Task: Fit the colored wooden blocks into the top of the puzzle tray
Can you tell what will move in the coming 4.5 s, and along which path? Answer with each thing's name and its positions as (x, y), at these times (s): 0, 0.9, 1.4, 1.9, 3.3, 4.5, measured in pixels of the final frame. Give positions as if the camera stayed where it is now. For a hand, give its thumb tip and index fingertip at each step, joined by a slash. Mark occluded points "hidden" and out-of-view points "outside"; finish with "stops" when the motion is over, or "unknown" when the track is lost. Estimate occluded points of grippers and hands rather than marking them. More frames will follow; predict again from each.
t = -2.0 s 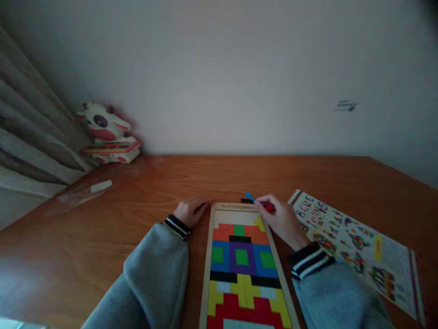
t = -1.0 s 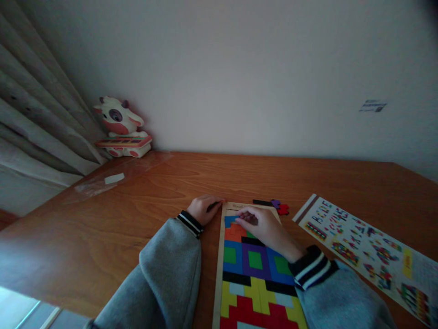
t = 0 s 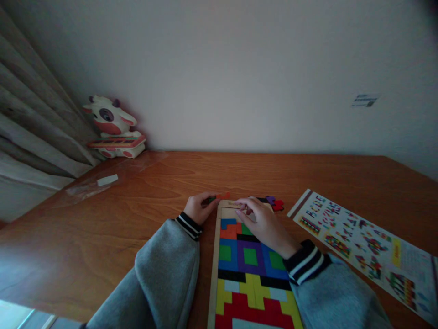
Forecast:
orange U-shaped block: (223, 196) (227, 198) (232, 208) (238, 216) (243, 220) (243, 220)
red wooden block: (278, 206) (278, 206) (278, 206) (278, 206) (278, 206) (264, 202)
left hand: (220, 201)/(220, 197) (223, 204)/(224, 199) (229, 213)/(230, 208) (228, 212)/(230, 208) (226, 207)/(224, 204) (227, 196)/(226, 191)
right hand: (238, 212)/(235, 205) (229, 238)/(223, 224) (239, 211)/(236, 205) (242, 213)/(239, 212) (265, 209)/(265, 198) (266, 196)/(263, 195)

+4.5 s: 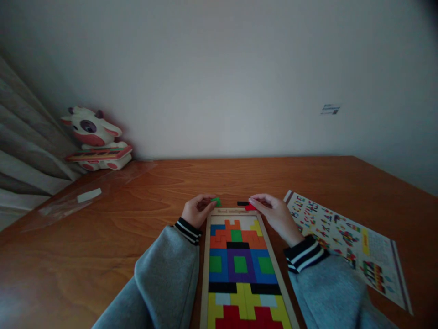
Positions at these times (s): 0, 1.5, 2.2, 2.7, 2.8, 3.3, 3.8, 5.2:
red wooden block: (251, 207) (246, 227) stops
green square block: (216, 202) (223, 212) (221, 206) (220, 211) (220, 211) (220, 211) (220, 215) (218, 220)
purple wooden block: (258, 203) (258, 203) (258, 203) (258, 201) (258, 201) (259, 202) (256, 204) (247, 212)
left hand: (216, 203)/(215, 198) (222, 213)/(223, 210) (219, 209)/(219, 202) (218, 209)/(220, 207) (218, 209)/(219, 207) (218, 209)/(220, 207) (220, 211)/(221, 210) (217, 216)/(219, 213)
right hand: (252, 200)/(250, 199) (248, 222)/(247, 222) (259, 204)/(253, 197) (259, 204)/(256, 199) (260, 204)/(258, 198) (261, 205)/(257, 198) (257, 205)/(253, 203) (251, 213)/(243, 211)

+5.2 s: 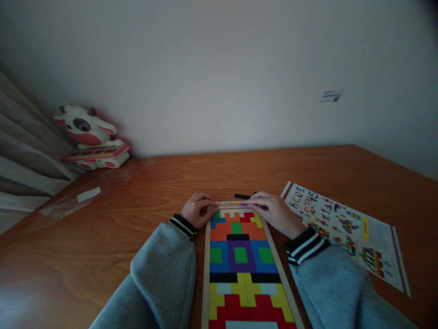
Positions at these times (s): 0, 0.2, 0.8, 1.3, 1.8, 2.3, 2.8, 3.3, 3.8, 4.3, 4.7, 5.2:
orange U-shaped block: (233, 218) (233, 218) (233, 218) (233, 218) (233, 218) (233, 218) (233, 218) (233, 218) (233, 218) (233, 218) (232, 218) (234, 205)
purple wooden block: (246, 205) (248, 201) (229, 208) (223, 203) stops
black bar block: (255, 194) (255, 194) (258, 195) (260, 195) (249, 199) (244, 210) stops
right hand: (249, 205)/(242, 204) (251, 202)/(245, 199) (247, 200)/(244, 197) (265, 196)/(263, 196) (256, 202)/(247, 199) (251, 211)/(245, 210) (252, 204)/(246, 203) (252, 205)/(248, 197) (251, 204)/(248, 198) (237, 217)/(235, 210) (235, 218)/(236, 213) (240, 206)/(242, 207)

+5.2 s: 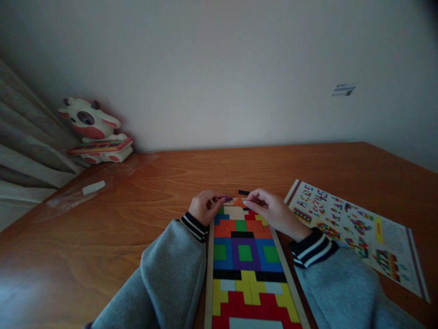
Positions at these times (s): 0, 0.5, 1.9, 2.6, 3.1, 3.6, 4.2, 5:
blue L-shaped block: (220, 218) (220, 218) (220, 218) (220, 218) (220, 218) (219, 218) (217, 216) (199, 208)
orange U-shaped block: (239, 202) (244, 194) (244, 190) (244, 190) (244, 190) (244, 193) (246, 191) (271, 184)
green square block: (222, 210) (222, 210) (222, 210) (216, 211) (212, 207) (208, 202) (203, 197) (203, 197)
purple wooden block: (227, 198) (225, 196) (239, 196) (239, 195) (239, 196) (237, 199) (241, 196) (261, 187)
left hand: (225, 200)/(225, 198) (223, 200)/(222, 196) (215, 213)/(226, 208) (224, 207)/(212, 203) (208, 204)/(208, 199) (224, 212)/(225, 212) (228, 214)/(224, 214) (204, 194)/(201, 195)
right hand: (245, 203)/(248, 204) (250, 198)/(248, 192) (247, 198)/(248, 194) (248, 197)/(247, 193) (247, 197)/(248, 194) (245, 200)/(245, 196) (248, 196)/(248, 193) (269, 186)/(266, 187)

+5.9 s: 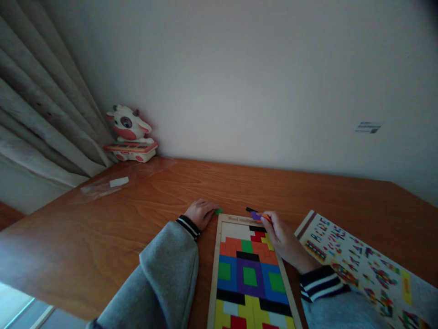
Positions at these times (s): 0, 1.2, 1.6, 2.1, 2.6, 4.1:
orange U-shaped block: (267, 218) (265, 214) (264, 211) (261, 211) (252, 214) (238, 217)
purple wooden block: (256, 216) (252, 216) (240, 209) (230, 214) (240, 218) (235, 224)
left hand: (213, 211)/(220, 210) (242, 214)/(241, 206) (240, 210)/(238, 209) (233, 214)/(231, 207) (244, 220)/(243, 213) (228, 209)/(229, 210)
right hand: (264, 221)/(261, 219) (261, 219)/(260, 214) (263, 216)/(268, 207) (263, 219)/(263, 207) (257, 220)/(254, 209) (240, 219)/(234, 211)

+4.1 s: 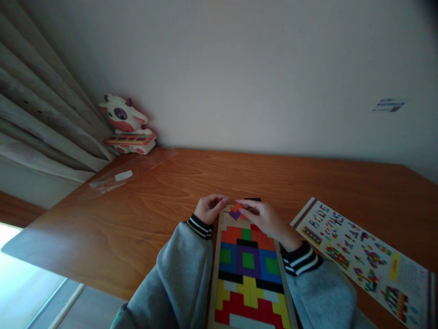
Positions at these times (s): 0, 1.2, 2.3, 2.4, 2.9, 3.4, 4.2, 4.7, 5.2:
orange U-shaped block: (237, 208) (242, 216) (243, 220) (242, 220) (238, 215) (236, 217) (238, 218) (243, 220) (243, 220)
purple wooden block: (235, 215) (231, 218) (234, 220) (234, 221) (236, 223) (238, 224) (241, 224) hidden hidden
left hand: (228, 201)/(229, 201) (229, 218)/(230, 217) (230, 230)/(236, 227) (230, 231)/(236, 228) (233, 234)/(238, 232) (234, 234)/(240, 233) (235, 234)/(242, 232) (236, 237)/(242, 230) (239, 240)/(246, 233)
right hand: (240, 210)/(234, 202) (259, 211)/(253, 207) (245, 221)/(244, 215) (246, 222)/(245, 218) (242, 214)/(238, 213) (241, 217)/(235, 214) (244, 221)/(242, 220) (270, 204)/(265, 200) (263, 208)/(259, 206)

